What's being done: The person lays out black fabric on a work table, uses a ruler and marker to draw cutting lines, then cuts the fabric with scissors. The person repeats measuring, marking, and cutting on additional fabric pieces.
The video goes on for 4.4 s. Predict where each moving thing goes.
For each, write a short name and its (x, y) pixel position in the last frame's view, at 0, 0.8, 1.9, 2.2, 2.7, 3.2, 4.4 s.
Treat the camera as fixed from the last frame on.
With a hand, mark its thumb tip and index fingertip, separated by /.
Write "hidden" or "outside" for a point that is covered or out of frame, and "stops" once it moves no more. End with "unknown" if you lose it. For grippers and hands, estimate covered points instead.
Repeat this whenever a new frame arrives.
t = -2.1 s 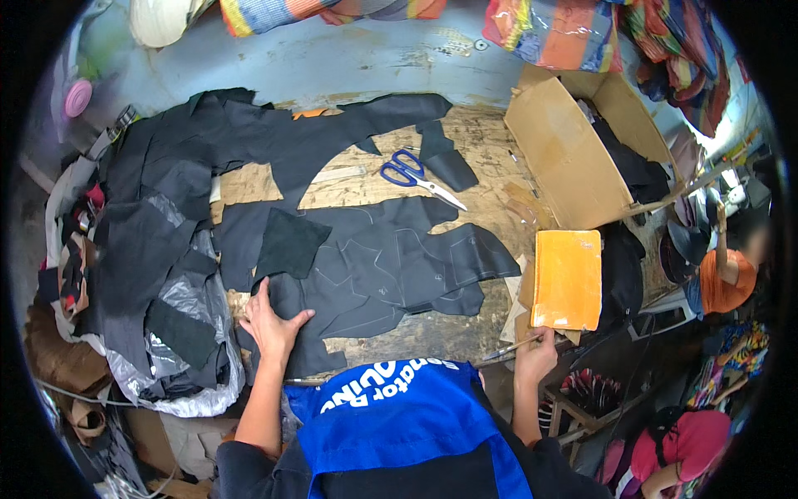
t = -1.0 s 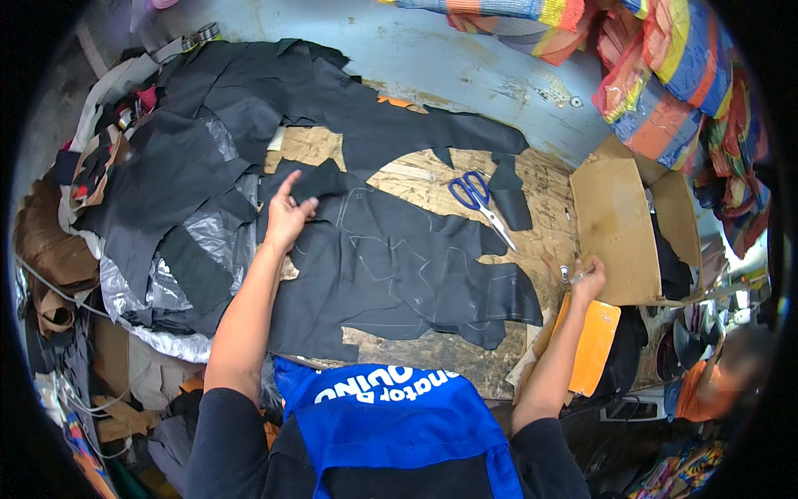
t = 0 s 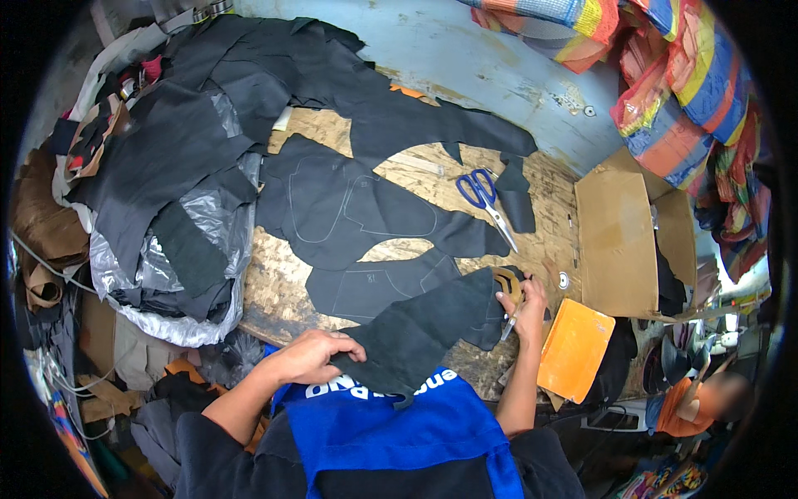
slotted cardboard pattern template: (507, 282) (444, 227) (433, 262) (457, 215) (477, 218) (493, 218) (534, 110)
marking pen with clear cap: (511, 322) (486, 254) (456, 303) (465, 262) (487, 262) (497, 275) (525, 153)
long tapered black fabric piece: (411, 125) (411, 125) (411, 125) (411, 125) (411, 125) (411, 125) (439, 112)
black fabric piece with angular tracings: (418, 331) (412, 309) (375, 246) (375, 246) (375, 246) (375, 246) (419, 184)
black fabric piece with curved tracings: (362, 210) (350, 206) (502, 202) stops
small jagged black fabric piece: hidden hidden (291, 172) (280, 169) (305, 216) (306, 176) (297, 159)
left hand: (338, 368)/(354, 364) (340, 319)/(328, 296) (278, 167)/(262, 139) (255, 152)/(261, 135) (296, 194)/(292, 187) (280, 175)/(268, 163) (437, 263)/(426, 227)
right hand: (498, 297)/(517, 289) (461, 237)/(474, 232) (446, 274)/(458, 279) (471, 229)/(478, 231) (475, 240)/(488, 228) (502, 244)/(508, 238) (523, 113)/(536, 118)

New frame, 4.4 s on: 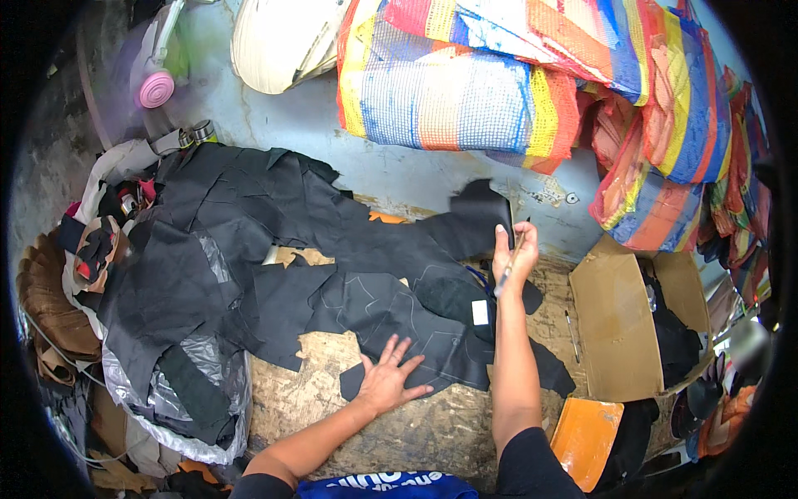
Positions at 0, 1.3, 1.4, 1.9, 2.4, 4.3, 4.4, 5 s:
slotted cardboard pattern template: (511, 222) (534, 421) (533, 421) (642, 360) (692, 355) (338, 397) (339, 396) (335, 442)
marking pen with clear cap: (507, 269) (530, 441) (529, 442) (619, 445) (658, 445) (392, 435) (394, 429) (394, 453)
long tapered black fabric piece: (418, 240) (393, 405) (395, 410) (418, 412) (421, 442) (377, 440) (377, 443) (360, 435)
black fabric piece with angular tracings: (401, 324) (387, 362) stops
left hand: (430, 390)/(418, 356) (295, 384)/(275, 369) (316, 381)/(292, 367) (269, 385)/(281, 359) (256, 424)/(230, 365) (303, 428)/(289, 398) (303, 428)/(289, 398) (350, 473)/(351, 451)
right hand: (500, 226)/(514, 228) (518, 421)/(535, 420) (518, 418)/(535, 416) (611, 388)/(630, 381) (657, 381)/(679, 372) (352, 408)/(357, 404) (354, 404)/(359, 401) (369, 440)/(370, 425)

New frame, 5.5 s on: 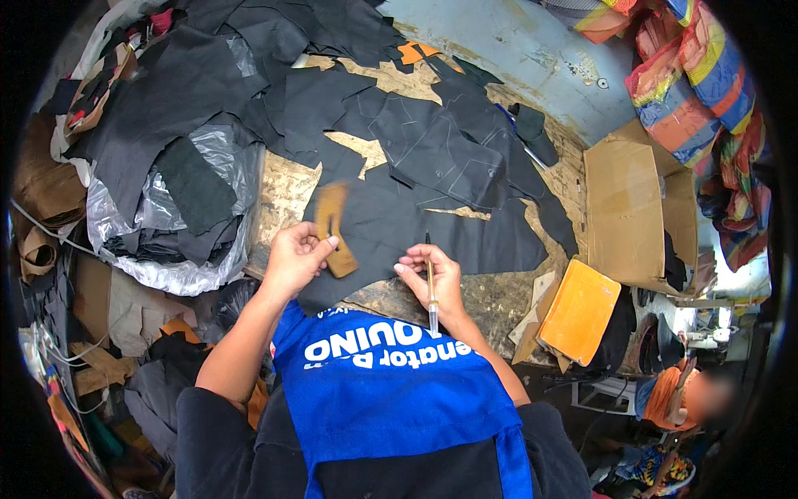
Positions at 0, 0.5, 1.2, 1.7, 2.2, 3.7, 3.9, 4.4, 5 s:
slotted cardboard pattern template: (333, 230) (345, 257) (347, 259) (345, 260) (319, 249) (351, 260) (357, 262) (338, 264) (343, 259)
marking pen with clear cap: (430, 284) (408, 269) (418, 276) (417, 276) (367, 220) (428, 250) (434, 251) (395, 279) (351, 266)
left hand: (335, 242)/(332, 239) (357, 310)/(348, 290) (341, 300)/(339, 267) (356, 297)/(349, 263) (379, 311)/(358, 264) (371, 302)/(371, 269) (369, 291)/(368, 268) (391, 245)/(363, 259) (394, 228)/(357, 256)
right hand: (395, 268)/(406, 252) (382, 254)/(386, 238) (393, 269)/(399, 254) (396, 259)/(398, 247) (322, 235)/(321, 233) (394, 249)/(399, 254) (398, 249)/(402, 253) (356, 279)/(354, 270) (321, 270)/(316, 260)

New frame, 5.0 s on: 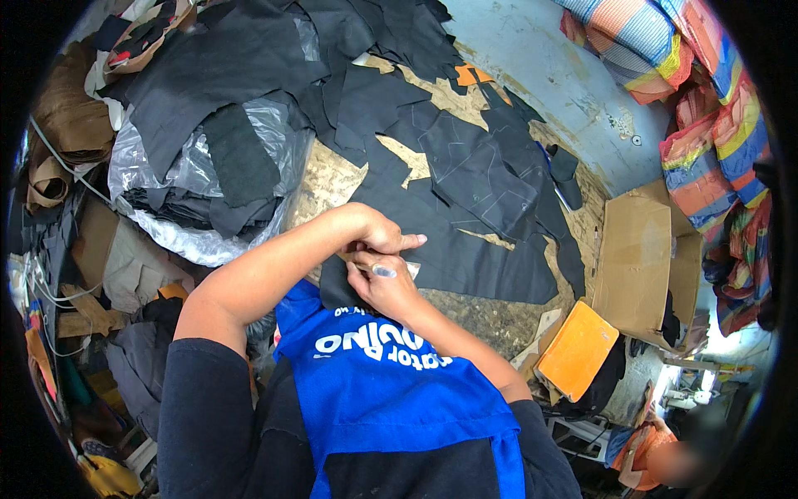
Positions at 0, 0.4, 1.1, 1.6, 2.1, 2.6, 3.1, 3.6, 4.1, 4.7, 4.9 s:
slotted cardboard pattern template: (369, 261) (369, 262) (396, 270) (379, 263) (373, 260) (358, 255) (368, 261) (361, 257) (357, 252) (342, 235) (341, 234)
marking pen with clear cap: (378, 269) (394, 287) (442, 285) (441, 260) (447, 268) (398, 250) (425, 274) (384, 273) (377, 247) (450, 291) (446, 290)
left hand: (425, 240)/(381, 260) (423, 242)/(383, 265) (402, 269)/(372, 272) (392, 292)/(387, 271) (380, 288)/(387, 264) (365, 273)/(352, 226) (370, 273)/(354, 227) (364, 272)/(353, 229) (364, 273)/(357, 231) (336, 252)/(315, 230) (337, 250)/(315, 229)
right hand: (348, 268)/(345, 256) (368, 280)/(367, 272) (413, 284)/(415, 284) (413, 272)/(418, 278) (408, 264)/(406, 259) (369, 253)/(368, 249) (395, 269)/(398, 267) (371, 271)/(374, 268) (364, 253)/(366, 247) (414, 277)/(416, 275) (413, 278)/(416, 275)

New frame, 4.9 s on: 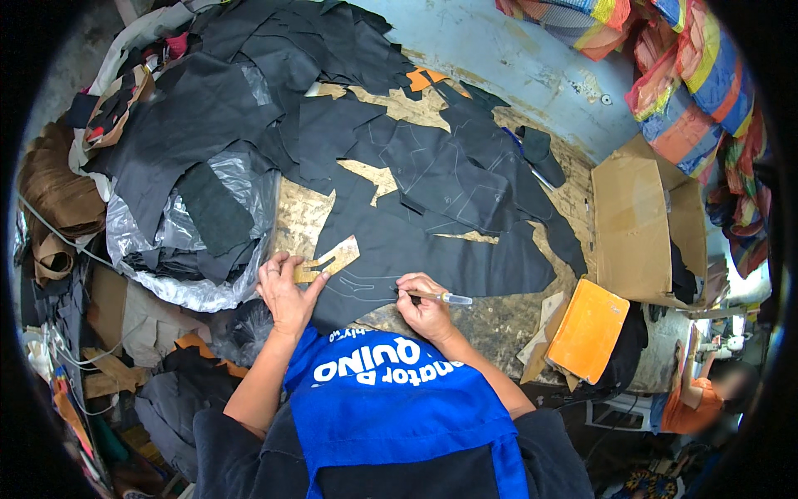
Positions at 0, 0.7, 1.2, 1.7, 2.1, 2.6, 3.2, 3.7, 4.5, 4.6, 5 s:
slotted cardboard pattern template: (325, 262) (321, 263) (382, 281) (388, 251) (397, 242) (391, 241) (377, 245) (374, 245) stops
marking pen with clear cap: (435, 297) (452, 291) (459, 305) (459, 277) (469, 277) (468, 277) (442, 272) (436, 275) stops
left hand: (324, 278)/(300, 261) (316, 276)/(302, 262) (362, 274)/(347, 247) (337, 248)/(325, 229) (328, 233)/(319, 204) (321, 236)/(312, 200) (353, 256)/(359, 248) (344, 261)/(350, 251) (354, 269)/(357, 240) (350, 264)/(346, 232) (366, 272)/(372, 252)
right hand: (401, 291)/(402, 288) (414, 278)/(412, 273) (419, 278)/(428, 262) (424, 250)/(436, 235) (436, 245)/(450, 231) (430, 246)/(443, 231) (416, 248)/(426, 233) (409, 258)/(423, 238) stops

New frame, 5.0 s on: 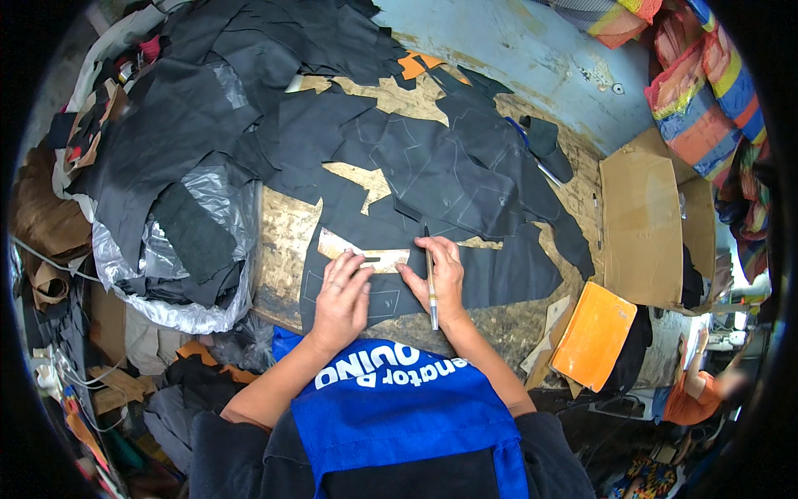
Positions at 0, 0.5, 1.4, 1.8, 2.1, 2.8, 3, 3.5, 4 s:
slotted cardboard pattern template: (363, 257) (359, 254) (334, 244) (353, 251) (364, 254) (388, 260) (391, 260) (351, 256) (343, 247)
marking pen with clear cap: (431, 282) (435, 256) (352, 204) (418, 234) (452, 238) (441, 247) (453, 240) (408, 259) (361, 253)
left hand: (361, 286)/(366, 264) (383, 300)/(380, 269) (382, 303)/(382, 272) (380, 300)/(381, 268) (380, 292)/(378, 267) (386, 271)/(381, 263) (390, 266)/(377, 260) (407, 236)/(373, 258) (414, 219)/(382, 249)
right hand: (402, 267)/(420, 242) (388, 242)/(384, 232) (325, 220)/(331, 221) (386, 242)/(391, 242) (416, 238)/(419, 243) (408, 243)/(411, 244) (420, 239)/(422, 244) (368, 267)/(372, 264) (332, 259)/(333, 251)

